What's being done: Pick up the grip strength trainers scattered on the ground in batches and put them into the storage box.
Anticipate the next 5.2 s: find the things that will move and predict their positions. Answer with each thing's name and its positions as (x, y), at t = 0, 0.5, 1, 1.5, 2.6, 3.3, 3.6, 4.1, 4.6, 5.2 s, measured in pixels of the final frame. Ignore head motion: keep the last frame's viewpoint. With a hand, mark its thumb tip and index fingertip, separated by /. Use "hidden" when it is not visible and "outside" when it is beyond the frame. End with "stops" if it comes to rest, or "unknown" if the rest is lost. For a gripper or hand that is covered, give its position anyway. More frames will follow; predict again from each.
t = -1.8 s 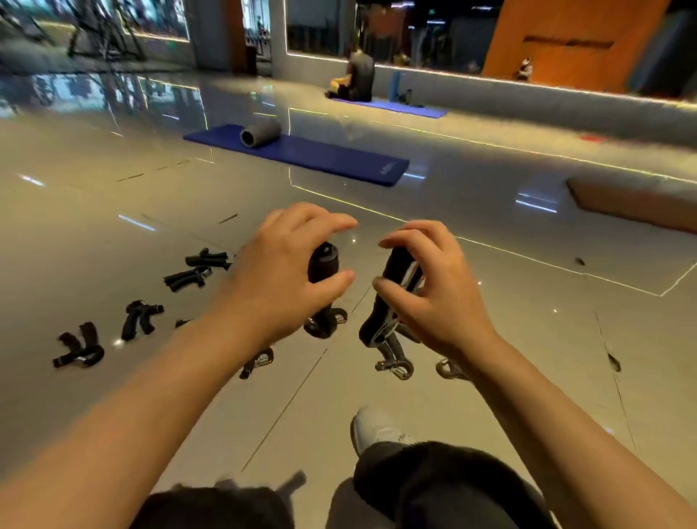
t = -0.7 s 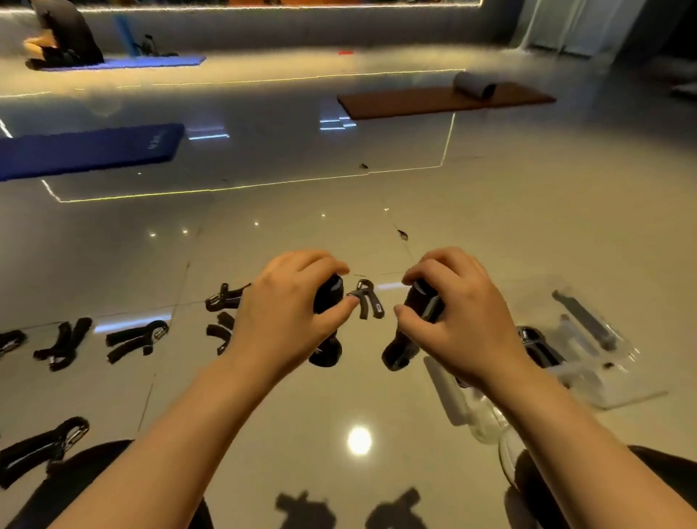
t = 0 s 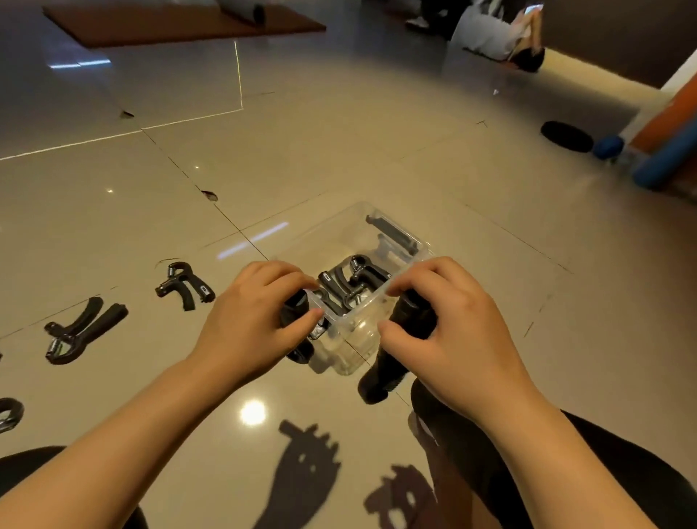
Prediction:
black grip strength trainer: (296, 327) (260, 307) (369, 278) (446, 197) (370, 192) (333, 270) (338, 278) (343, 289) stops
black grip strength trainer: (396, 347) (351, 258) (453, 179) (508, 148) (454, 138) (354, 250) (356, 256) (360, 259) (361, 266) (373, 263)
left hand: (323, 307)/(315, 287) (287, 291)/(275, 279) (382, 256)/(355, 245) (466, 170)/(425, 163) (385, 154)/(364, 141) (347, 264)/(334, 261) (352, 272)/(339, 272) (359, 285)/(344, 284) stops
right hand: (380, 317)/(382, 291) (320, 252)/(323, 232) (390, 183)/(380, 162) (441, 152)/(426, 134) (395, 149)/(389, 132) (330, 258)/(332, 252) (329, 264)/(333, 257) (342, 274)/(324, 252) (359, 286)/(330, 275) (372, 280)/(349, 264)

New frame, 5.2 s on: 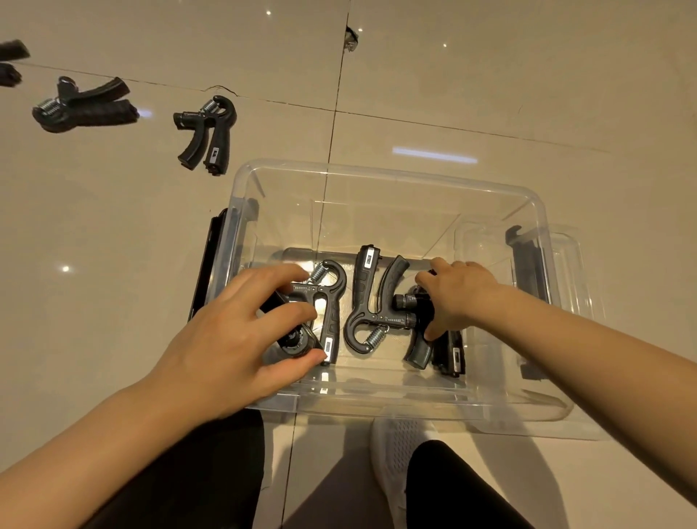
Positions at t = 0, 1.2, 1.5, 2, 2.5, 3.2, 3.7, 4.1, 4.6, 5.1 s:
black grip strength trainer: (288, 327) (333, 322) (350, 306) (320, 319) (315, 319) (309, 316) (310, 317) (309, 318) (309, 319) (302, 322)
left hand: (321, 349)/(311, 314) (360, 404)/(376, 371) (292, 342)/(261, 239) (291, 340)/(277, 260) (292, 339)/(280, 268) (288, 336)/(281, 270) (287, 335)/(284, 278) (287, 341)/(284, 282) (287, 341)/(284, 286) (278, 333)/(279, 284)
right hand: (420, 333)/(418, 276) (336, 303)/(333, 274) (338, 281)/(344, 242) (311, 300)/(305, 265) (342, 318)/(288, 283) (328, 342)/(283, 279) (332, 347)/(291, 275) (330, 350)/(294, 277) (334, 346)/(283, 280) (349, 357)/(305, 282)

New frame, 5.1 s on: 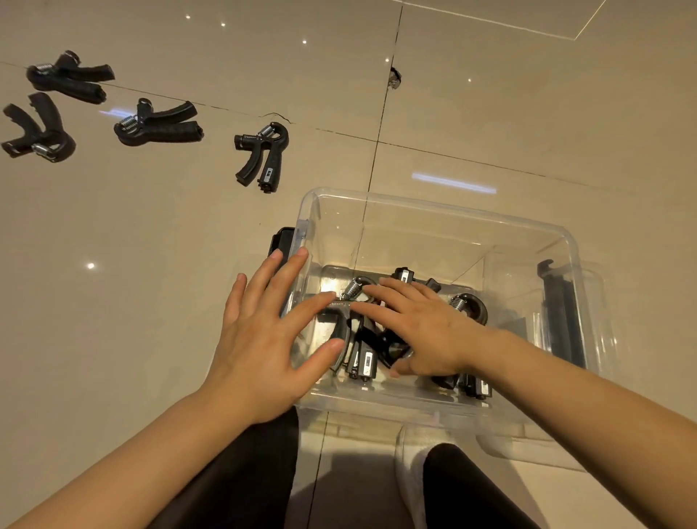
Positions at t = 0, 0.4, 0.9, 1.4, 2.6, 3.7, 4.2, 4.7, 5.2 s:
black grip strength trainer: (264, 154) (264, 154) (264, 154) (264, 154) (264, 154) (255, 145) (260, 149) (220, 82) (212, 82)
black grip strength trainer: (157, 123) (157, 123) (157, 123) (157, 123) (157, 123) (161, 123) (150, 138) (151, 96) (111, 91)
left hand: (338, 339)/(336, 296) (323, 377)/(344, 294) unknown
right hand: (386, 369)/(350, 296) (637, 516)/(590, 427) unknown

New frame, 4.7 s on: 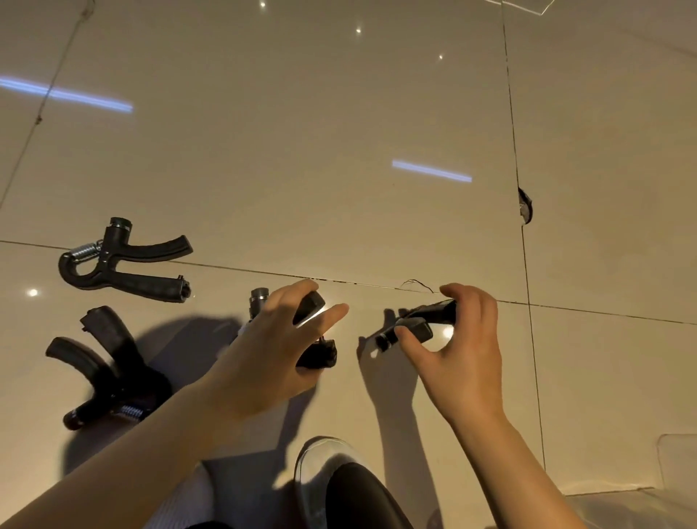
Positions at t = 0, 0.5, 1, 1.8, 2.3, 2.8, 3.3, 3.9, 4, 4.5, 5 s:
black grip strength trainer: (419, 324) (407, 325) (418, 317) (420, 364) hidden hidden hidden hidden hidden hidden hidden
black grip strength trainer: (300, 327) (258, 353) (258, 348) (255, 360) hidden hidden hidden hidden hidden hidden hidden
left hand: (316, 376)/(341, 310) (288, 380)/(284, 311) (290, 358)/(292, 311) (313, 392)/(333, 350) unknown
right hand: (401, 331)/(439, 287) (400, 317)/(406, 310) (411, 316)/(410, 295) (413, 349)/(411, 317) unknown

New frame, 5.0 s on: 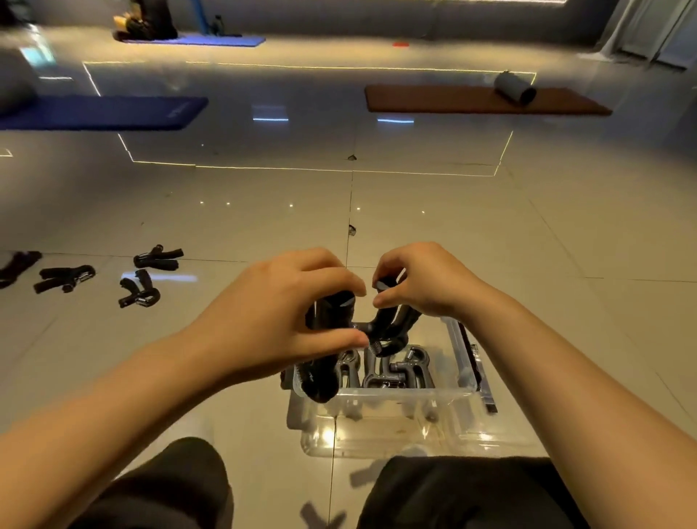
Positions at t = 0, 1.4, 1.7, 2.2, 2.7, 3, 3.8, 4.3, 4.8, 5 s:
black grip strength trainer: (390, 319) (411, 354) (410, 352) (411, 368) (415, 374) (408, 373) stops
black grip strength trainer: (325, 344) (333, 358) (334, 358) (334, 360) (334, 362) (326, 349) (368, 354) (383, 357) (373, 370) (375, 373)
left hand: (366, 337)/(366, 294) (352, 361)/(347, 345) (353, 360)/(348, 344) (354, 362)/(345, 351) (352, 362)/(345, 350) (345, 345)/(339, 335) (349, 362)/(345, 327) (340, 364)/(337, 335) stops
right hand: (370, 301)/(369, 283) (430, 378)/(421, 365) (436, 372)/(424, 365) (410, 371)/(408, 361) (400, 367)/(405, 352) (368, 371)/(360, 341) (375, 377)/(373, 351) (373, 358)/(400, 351) (375, 383)/(368, 346) (384, 392)/(351, 355)

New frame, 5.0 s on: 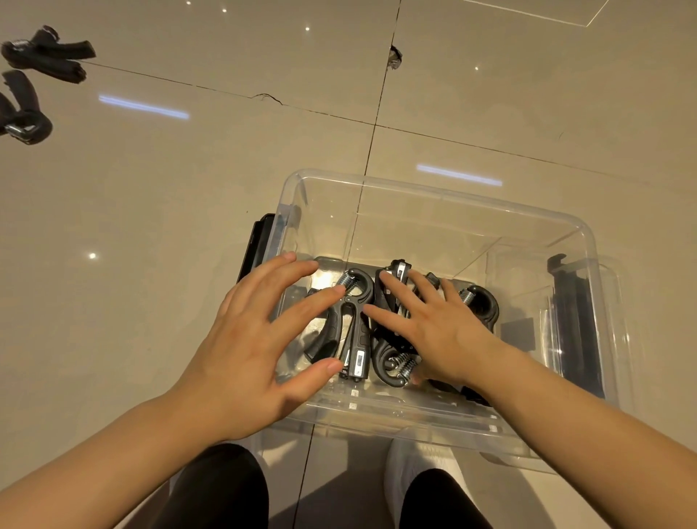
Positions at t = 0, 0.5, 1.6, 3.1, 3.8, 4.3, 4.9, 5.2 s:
black grip strength trainer: (397, 327) (398, 314) (370, 420) hidden hidden hidden hidden hidden
left hand: (338, 354)/(342, 285) (335, 357)/(340, 291) (230, 412)/(268, 340) unknown
right hand: (408, 364)/(363, 297) (421, 336)/(381, 284) (543, 423)/(507, 325) unknown

